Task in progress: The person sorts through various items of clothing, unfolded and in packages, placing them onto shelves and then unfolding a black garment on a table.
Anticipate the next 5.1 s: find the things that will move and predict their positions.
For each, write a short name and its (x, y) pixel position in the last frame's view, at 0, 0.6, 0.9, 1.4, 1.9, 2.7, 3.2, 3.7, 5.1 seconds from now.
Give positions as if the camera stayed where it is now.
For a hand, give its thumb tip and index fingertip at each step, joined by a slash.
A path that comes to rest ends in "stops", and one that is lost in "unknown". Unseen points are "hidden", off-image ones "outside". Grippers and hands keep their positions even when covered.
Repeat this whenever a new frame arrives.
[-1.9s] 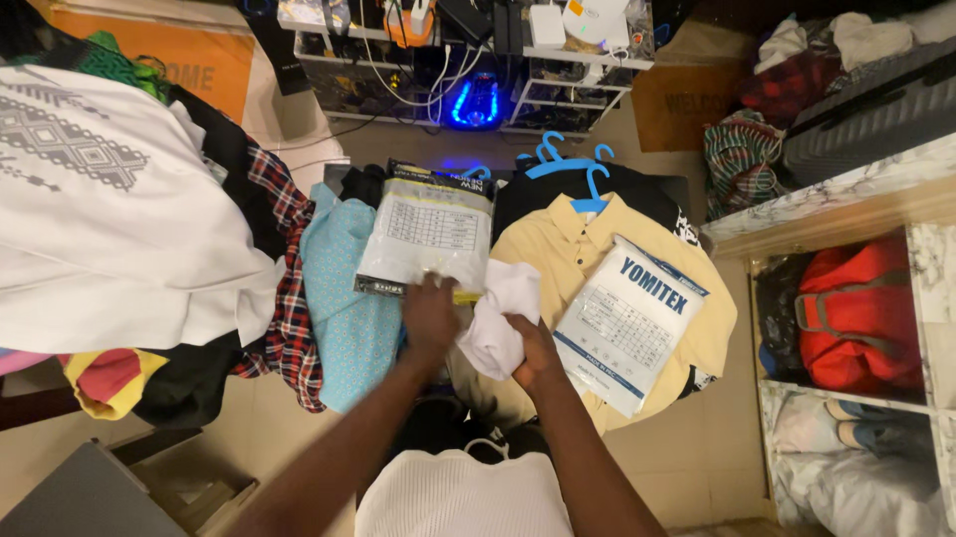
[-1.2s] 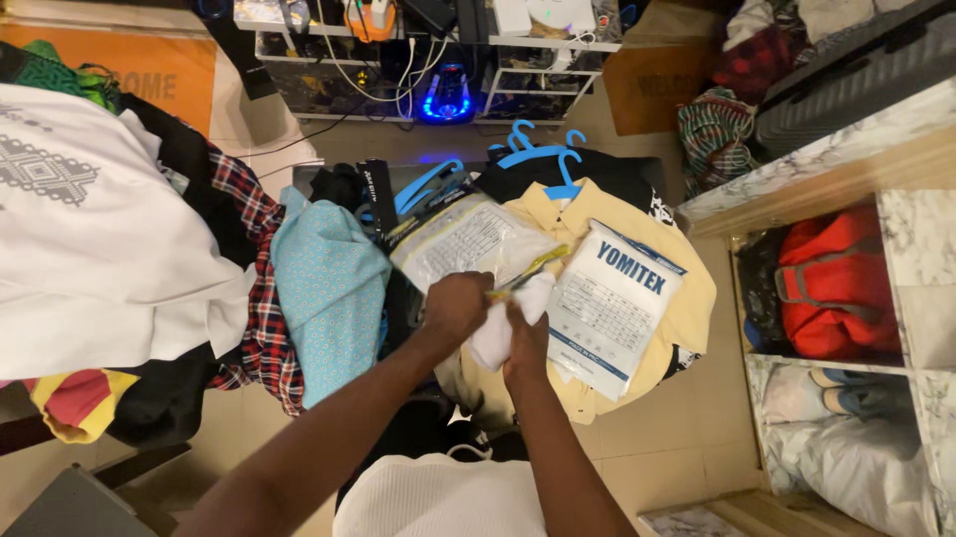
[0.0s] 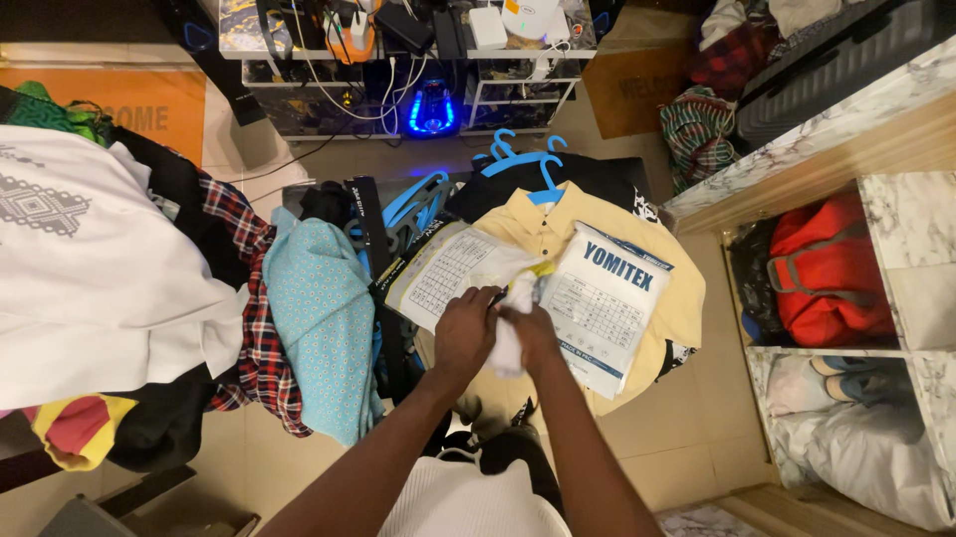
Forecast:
plastic clothing package with yellow and black trim: (456, 274) (437, 248) (456, 249) (455, 274) (453, 306) (461, 322) (479, 343) (608, 448) outside
small white garment: (511, 321) (491, 270) (462, 262) hidden hidden hidden hidden hidden hidden
left hand: (496, 307)/(497, 292) (467, 267)/(464, 244) (432, 241)/(428, 225) (445, 274)/(448, 250) (504, 353)/(500, 326) (487, 275)/(483, 263) (508, 303)/(494, 297) (647, 429)/(624, 400) outside
right hand: (507, 302)/(517, 299) (477, 248)/(478, 253) (447, 270)/(484, 250) (500, 285)/(498, 276) (517, 302)/(525, 298) (498, 315)/(512, 309) (511, 330)/(527, 323) (645, 422)/(660, 421) outside

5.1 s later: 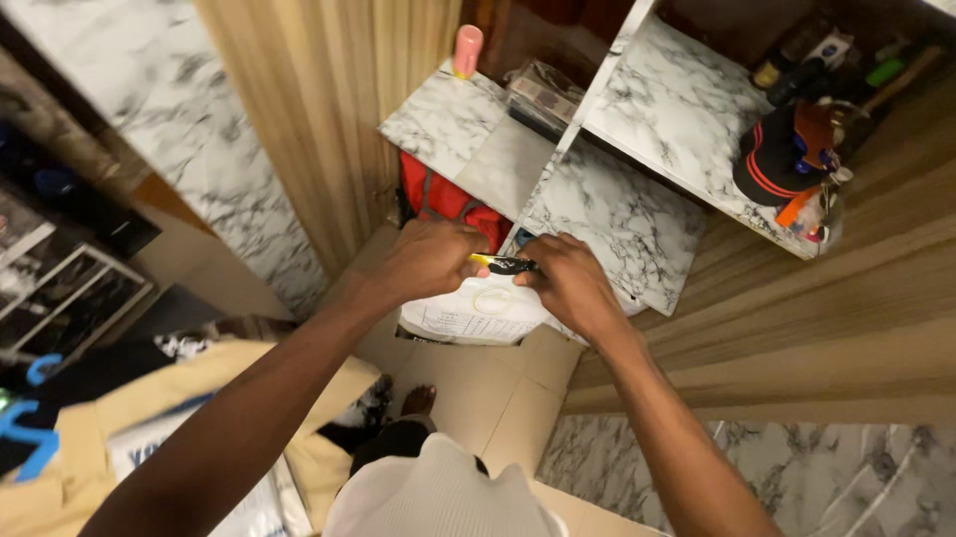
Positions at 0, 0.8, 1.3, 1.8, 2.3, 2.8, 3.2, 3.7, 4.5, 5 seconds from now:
plastic clothing package with yellow and black trim: (474, 306) outside outside outside (480, 21) (478, 61) (123, 364) stops
left hand: (483, 273)/(475, 259) (462, 136)/(451, 123) (410, 67)/(401, 46) (414, 129)/(414, 114) (460, 152)/(435, 144) (406, 202)/(393, 190) (300, 324)/(289, 308) outside outside outside
right hand: (519, 278)/(523, 263) (483, 140)/(494, 129) (491, 97)/(501, 90) (496, 73)/(520, 48) (475, 185)/(478, 155) (474, 204)/(478, 170) (387, 271)/(387, 233) (164, 497)/(139, 463) (43, 498)/(5, 485) outside

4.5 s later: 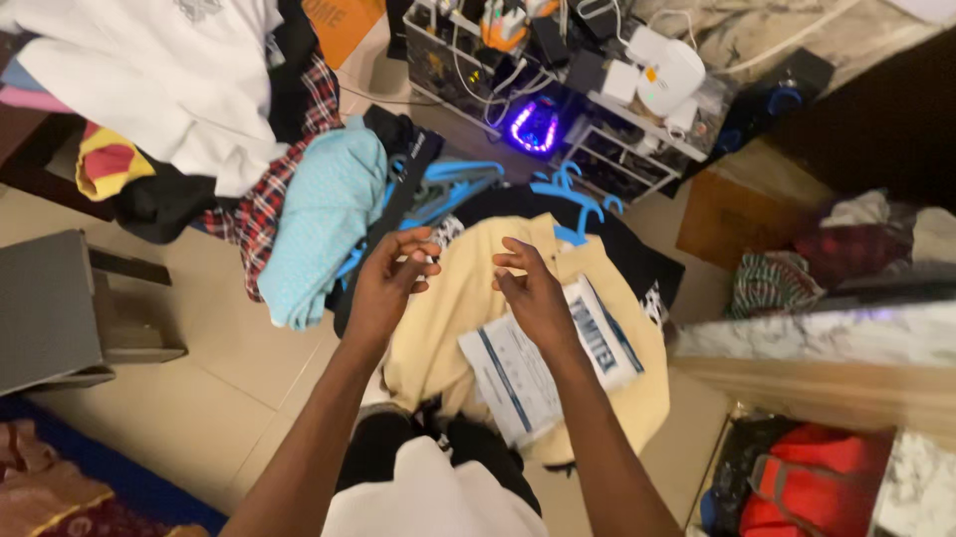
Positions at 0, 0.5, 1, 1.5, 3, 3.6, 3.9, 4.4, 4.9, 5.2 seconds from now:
black T-shirt: (388, 128) (388, 128) (379, 98) (334, 53) (493, 314) (484, 329) (437, 337) (545, 354) (563, 369) (528, 347)
left hand: (418, 255)/(423, 237) (327, 189)/(335, 178) (263, 148)/(278, 136) (349, 180)/(356, 179) (502, 298)/(497, 273) (455, 199)/(457, 208) (537, 290)/(529, 274) outside (514, 485)/(548, 445) (536, 342)/(546, 308)
right hand: (497, 272)/(502, 242) (387, 170)/(408, 139) (390, 113)/(385, 114) (430, 137)/(418, 110) (548, 271)/(563, 257) (585, 369)/(584, 368) (521, 333)/(517, 315) (518, 246)/(514, 222) (616, 325)/(616, 298) (635, 354)/(638, 326)

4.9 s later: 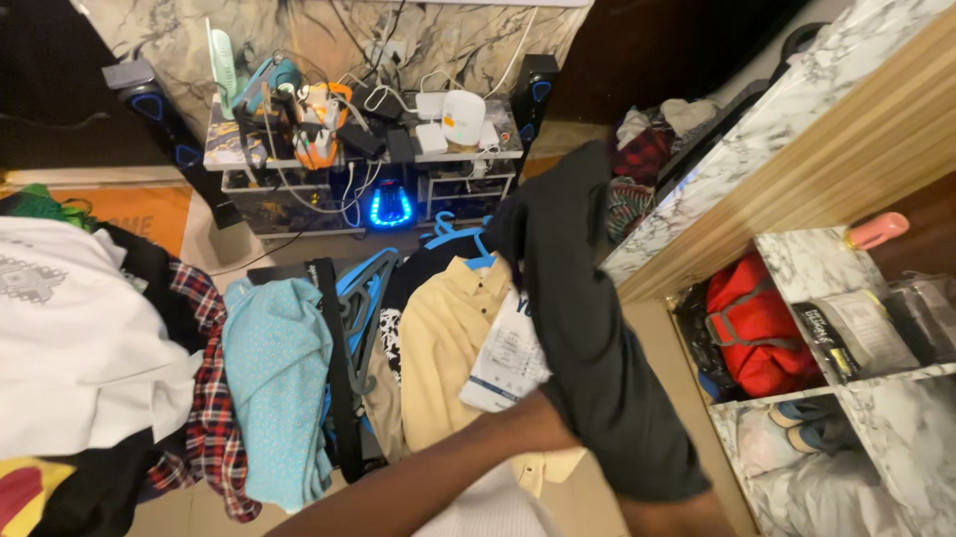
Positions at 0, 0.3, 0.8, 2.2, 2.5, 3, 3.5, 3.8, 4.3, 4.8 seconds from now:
black T-shirt: (583, 313) (547, 317) (577, 346) (467, 229) (483, 316) (502, 275) (506, 294) (514, 298) (500, 324) (525, 303)
left hand: (606, 436)/(616, 389) (561, 314)/(556, 286) (514, 243)/(515, 229) (443, 303)/(463, 274) (456, 239)/(472, 235) (443, 241)/(419, 212) (476, 284)/(478, 265) (471, 274)/(466, 274) (498, 288)/(491, 285) (482, 330)/(478, 293)
right hand: (609, 261)/(598, 241) (639, 275)/(629, 253) (658, 300)/(647, 276) (542, 283)/(536, 277) (540, 273)/(536, 256) (573, 282)/(576, 229) (519, 305)/(519, 247) (573, 260)/(560, 257) (527, 288)/(515, 272) (611, 274)/(595, 253)

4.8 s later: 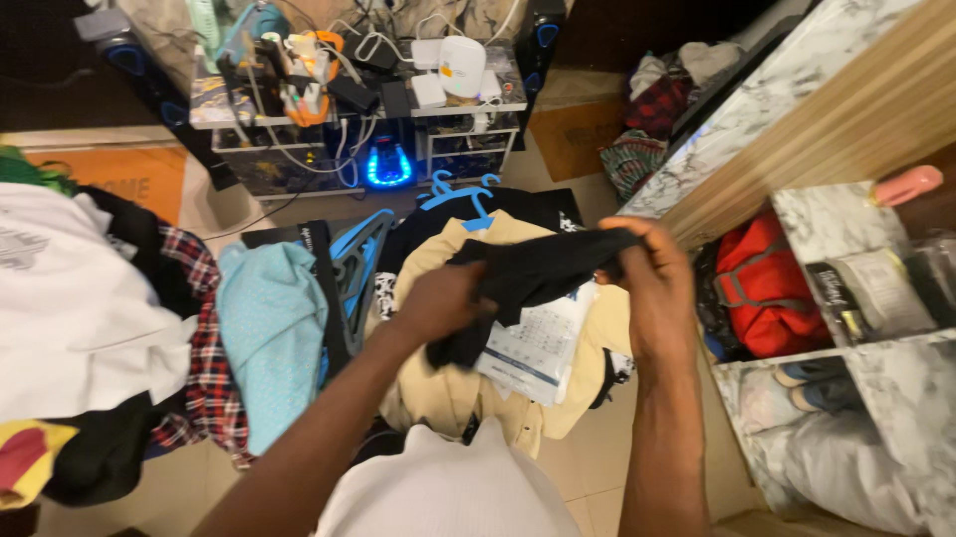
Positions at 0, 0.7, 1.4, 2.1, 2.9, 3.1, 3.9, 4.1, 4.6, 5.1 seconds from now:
black T-shirt: (526, 276) (489, 200) (518, 305) (474, 319) (448, 272) (456, 262) (450, 263) (443, 253) (417, 260) (476, 350)
left hand: (483, 306)/(479, 268) (347, 105)/(367, 97) (486, 376)/(492, 366) (430, 267)/(441, 266) (431, 182)/(430, 193) (402, 273)/(385, 263) (420, 306)/(422, 311) (428, 294)/(429, 303) (452, 309)/(457, 311) (290, 198)/(297, 200)
right hand: (618, 249)/(602, 227) (682, 124)/(673, 133) (556, 404)/(574, 372) (503, 389)/(488, 367) (563, 333)/(557, 327) (571, 336)/(564, 331) (472, 332)/(479, 322) (444, 331)/(454, 314) (473, 314)/(473, 291) (533, 325)/(522, 302)

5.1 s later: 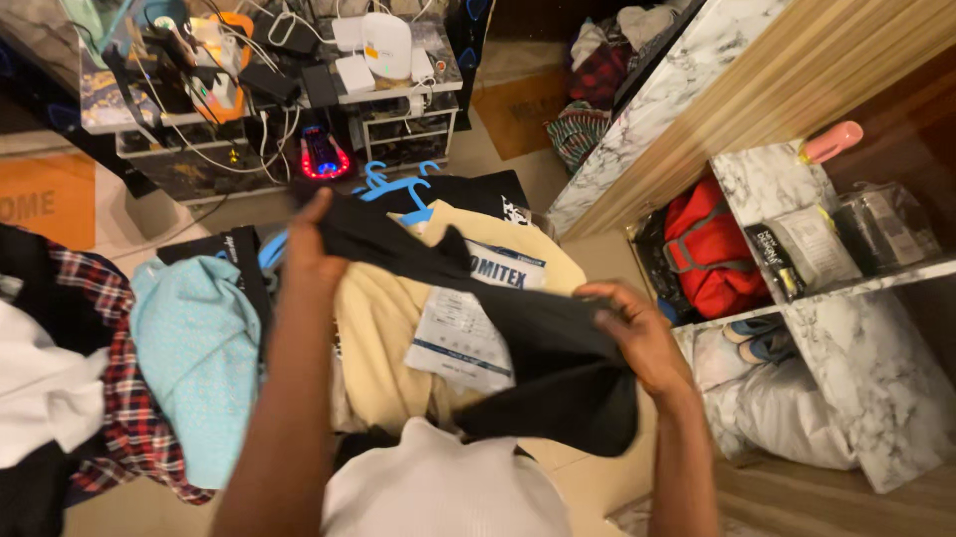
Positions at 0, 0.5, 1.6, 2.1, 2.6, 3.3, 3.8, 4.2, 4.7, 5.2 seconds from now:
black T-shirt: (523, 336) (466, 284) (461, 203) (468, 199) (473, 206) (468, 208) (458, 207) (461, 237) (460, 244) (458, 224)
left hand: (326, 193)/(333, 195) (270, 196)/(276, 185) (344, 272)/(348, 277) (354, 227)/(354, 229) (340, 248)/(350, 253) (354, 205)/(340, 187) (343, 124)/(336, 119) (383, 131)/(372, 121) (384, 131)/(379, 130) (374, 108)/(367, 109)
right hand: (601, 314)/(588, 292) (631, 258)/(622, 246) (619, 272)/(615, 263) (604, 236)/(606, 226) (473, 221)/(469, 211) (430, 206)/(442, 199) (555, 166)/(553, 152) (595, 190)/(589, 172) (600, 197)/(596, 195) (607, 179)/(601, 179)

